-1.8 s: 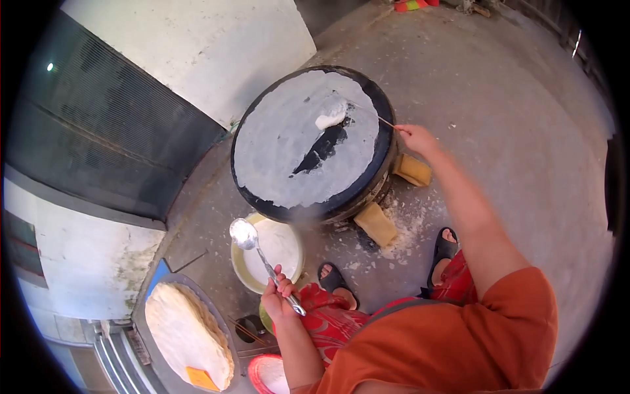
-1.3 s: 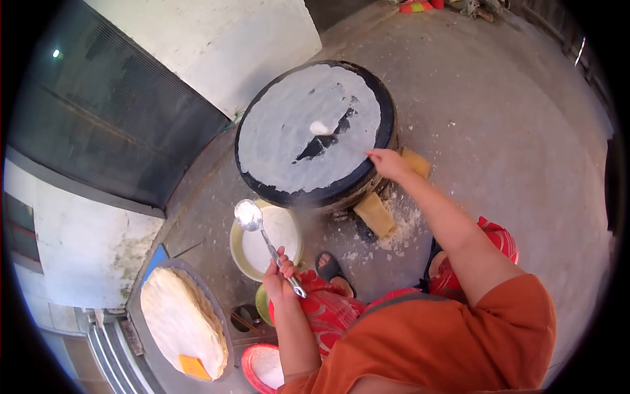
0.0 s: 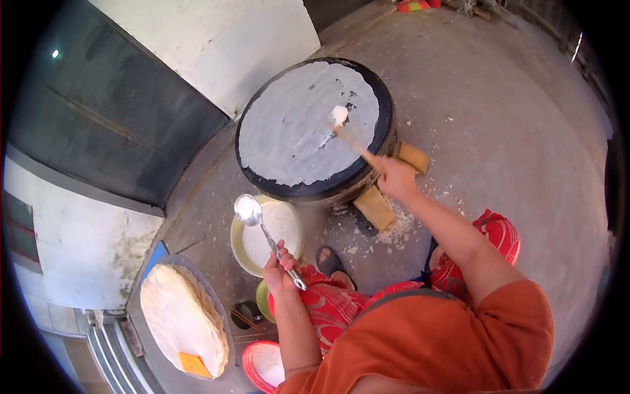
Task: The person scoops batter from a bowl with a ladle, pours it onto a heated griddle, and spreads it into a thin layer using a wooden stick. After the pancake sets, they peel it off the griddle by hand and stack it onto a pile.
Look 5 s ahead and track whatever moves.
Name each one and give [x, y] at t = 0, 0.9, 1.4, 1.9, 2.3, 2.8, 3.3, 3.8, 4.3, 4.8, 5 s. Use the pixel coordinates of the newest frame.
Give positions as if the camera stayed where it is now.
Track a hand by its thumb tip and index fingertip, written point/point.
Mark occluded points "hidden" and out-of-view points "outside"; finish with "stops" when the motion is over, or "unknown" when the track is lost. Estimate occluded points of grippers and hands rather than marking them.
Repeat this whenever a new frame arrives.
metal ladle: [266, 233] [273, 228] [286, 217] [307, 198] [305, 198] [259, 211] [261, 264] [272, 261] stops
wooden spreading stick: [358, 149] [394, 116] [365, 159] [358, 177] [337, 189] [316, 153] [351, 199] [337, 162] [317, 148] [302, 143] [316, 146]
left hand: [271, 252]/[281, 241] [276, 247]/[286, 237] [291, 241]/[302, 234] [315, 218]/[324, 220] [311, 211]/[322, 208] [261, 238]/[272, 223] [256, 272]/[268, 269] [235, 231]/[235, 225] [285, 192]/[288, 185] stops
right hand: [389, 169]/[378, 154] [414, 140]/[409, 136] [396, 170]/[391, 165] [385, 194]/[379, 187] [364, 209]/[356, 200] [357, 186]/[348, 172] [375, 224]/[368, 212] [369, 198]/[363, 176] [341, 164]/[335, 153] [321, 160]/[317, 151] [329, 156]/[323, 148]

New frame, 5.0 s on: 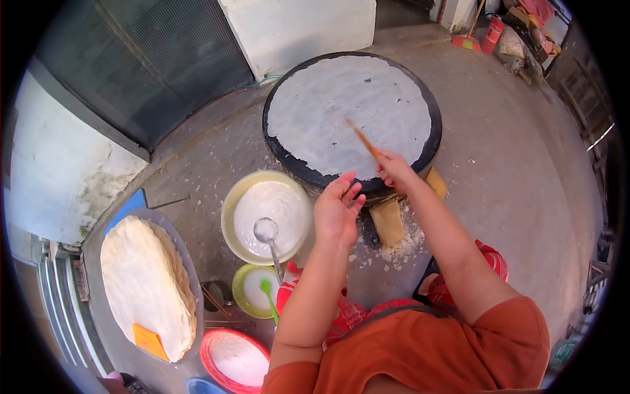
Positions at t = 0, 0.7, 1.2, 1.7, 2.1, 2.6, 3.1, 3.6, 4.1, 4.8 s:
wooden spreading stick: [366, 143] [386, 108] [396, 129] [421, 138] [421, 129] [403, 116] [439, 157] [431, 156] [437, 157] [363, 173]
right hand: [377, 158]/[371, 147] [397, 127]/[393, 123] [409, 141]/[403, 134] [434, 160]/[428, 150] [434, 146]/[425, 137] [411, 138]/[409, 137] [445, 178]/[439, 168] [451, 183]/[444, 174] [454, 182]/[449, 171] [398, 214]/[392, 203]

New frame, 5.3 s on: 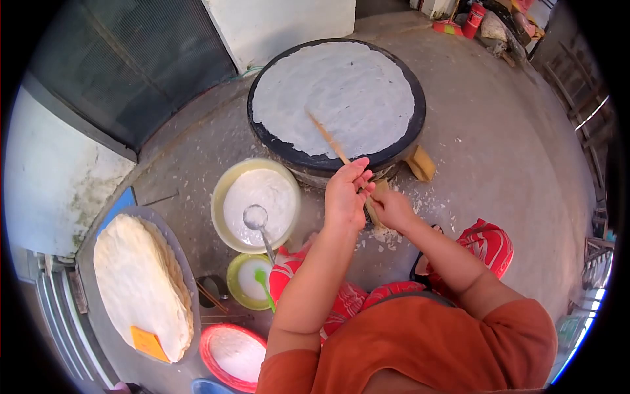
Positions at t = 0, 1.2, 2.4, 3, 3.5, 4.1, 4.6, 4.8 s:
wooden spreading stick: [337, 149] [411, 123] [393, 117] [369, 92] [392, 109] [412, 143] [409, 135] [377, 194]
right hand: [377, 204]/[373, 193] [420, 142]/[417, 135] [413, 137]/[405, 129] [378, 105]/[377, 108] [403, 123]/[396, 117] [432, 175]/[426, 164] [425, 178]/[421, 164] [397, 213]/[391, 199]

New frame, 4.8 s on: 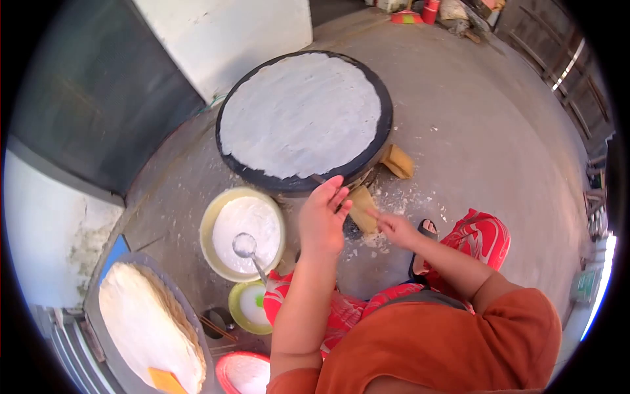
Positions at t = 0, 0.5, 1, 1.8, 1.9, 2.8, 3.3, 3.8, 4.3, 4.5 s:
wooden spreading stick: [356, 204] [266, 220] [265, 223] [263, 228] stops
orange scraper with metal blade: [166, 380] [166, 380] [166, 380] [161, 380] [156, 381] [364, 162] [378, 76] [335, 46] [241, 68] [209, 111]
left hand: [330, 185]/[335, 179] [319, 187]/[324, 178] [186, 243]/[180, 229] [172, 378]/[176, 384] [168, 381]/[170, 385] [287, 301]/[266, 283] [281, 279]/[262, 265] [271, 236]/[258, 230] [264, 228]/[254, 226] [265, 233]/[255, 231]
right hand: [378, 221]/[369, 208] [289, 248]/[281, 231] [360, 272]/[355, 265] [370, 269]/[366, 262] [371, 270]/[367, 263] [378, 165]/[378, 145] [388, 74]/[398, 64] [344, 43]/[345, 30] [253, 60]/[241, 53] [219, 100]/[204, 100]

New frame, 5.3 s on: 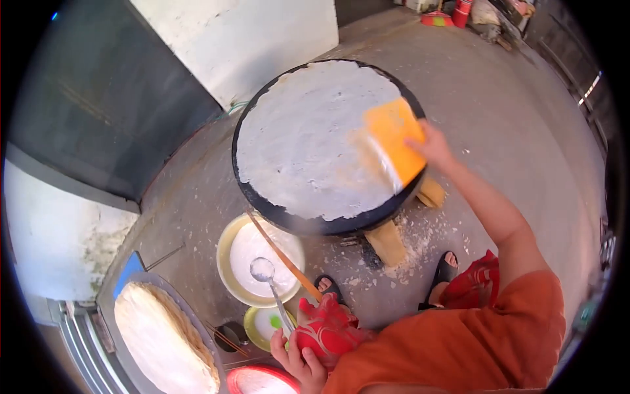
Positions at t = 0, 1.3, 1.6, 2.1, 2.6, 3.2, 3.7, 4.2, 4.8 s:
orange scraper with metal blade: [395, 143] [354, 214] [350, 227] [320, 188] [331, 143] [417, 235] [385, 233] [172, 227] [228, 384]
large thin round pancake: [323, 140] [323, 140] [326, 130] [324, 121] [332, 103] [334, 171] [252, 190] [154, 243] [156, 364]
left hand: [307, 348]/[294, 334] [323, 224]/[312, 198] [317, 190]/[315, 188] [302, 159]/[296, 158] [311, 121]/[315, 117] [295, 243]/[274, 234] [163, 225]/[158, 224] [88, 323]/[84, 317] outside
right hand: [407, 144]/[414, 131] [387, 216]/[375, 213] [374, 229]/[364, 226] [341, 198]/[335, 194] [352, 154]/[347, 150] [447, 242]/[436, 227] [389, 182]/[384, 147] [97, 203]/[99, 190] [188, 369]/[163, 365]

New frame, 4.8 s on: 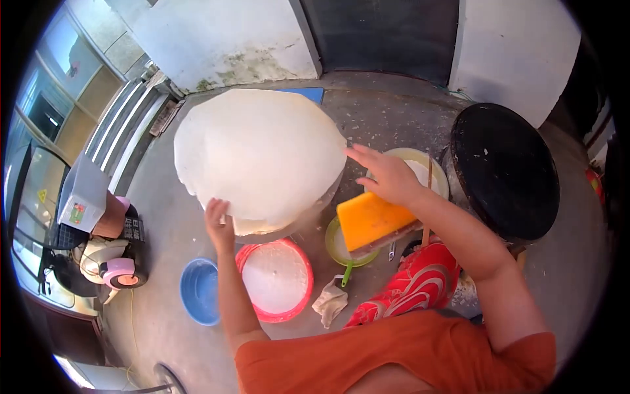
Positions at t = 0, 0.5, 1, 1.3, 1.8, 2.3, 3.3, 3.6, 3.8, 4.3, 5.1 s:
wooden spreading stick: [427, 219] [427, 219] [427, 219] [427, 219] [427, 219] [491, 152] [534, 206] [522, 180] [470, 185] [409, 185] [390, 187]
orange scraper with metal blade: [377, 222] [450, 206] [366, 163] [300, 145] [299, 156] stops
green plastic brush: [348, 270] [348, 270] [348, 270] [348, 270] [348, 270] [348, 270] [348, 270] [356, 245] [353, 248] [360, 247] [346, 243]
left hand: [224, 215]/[225, 203] [224, 221]/[227, 214] [361, 203]/[359, 193] [294, 163]/[296, 163] [340, 209]/[334, 203] [383, 251]/[380, 242] [391, 244]/[391, 238] [369, 260]/[363, 249] [363, 272]/[353, 258] [358, 270]/[357, 275] [353, 262]/[352, 265]
right hand: [365, 177]/[354, 150] [459, 170]/[461, 159] [392, 169]/[383, 164] [417, 186]/[412, 185] [448, 237]/[449, 239] [447, 221]/[447, 222] [514, 286]/[520, 272] [500, 256]/[506, 238] [467, 234]/[461, 218] [419, 229]/[414, 226] [419, 230]/[412, 228]

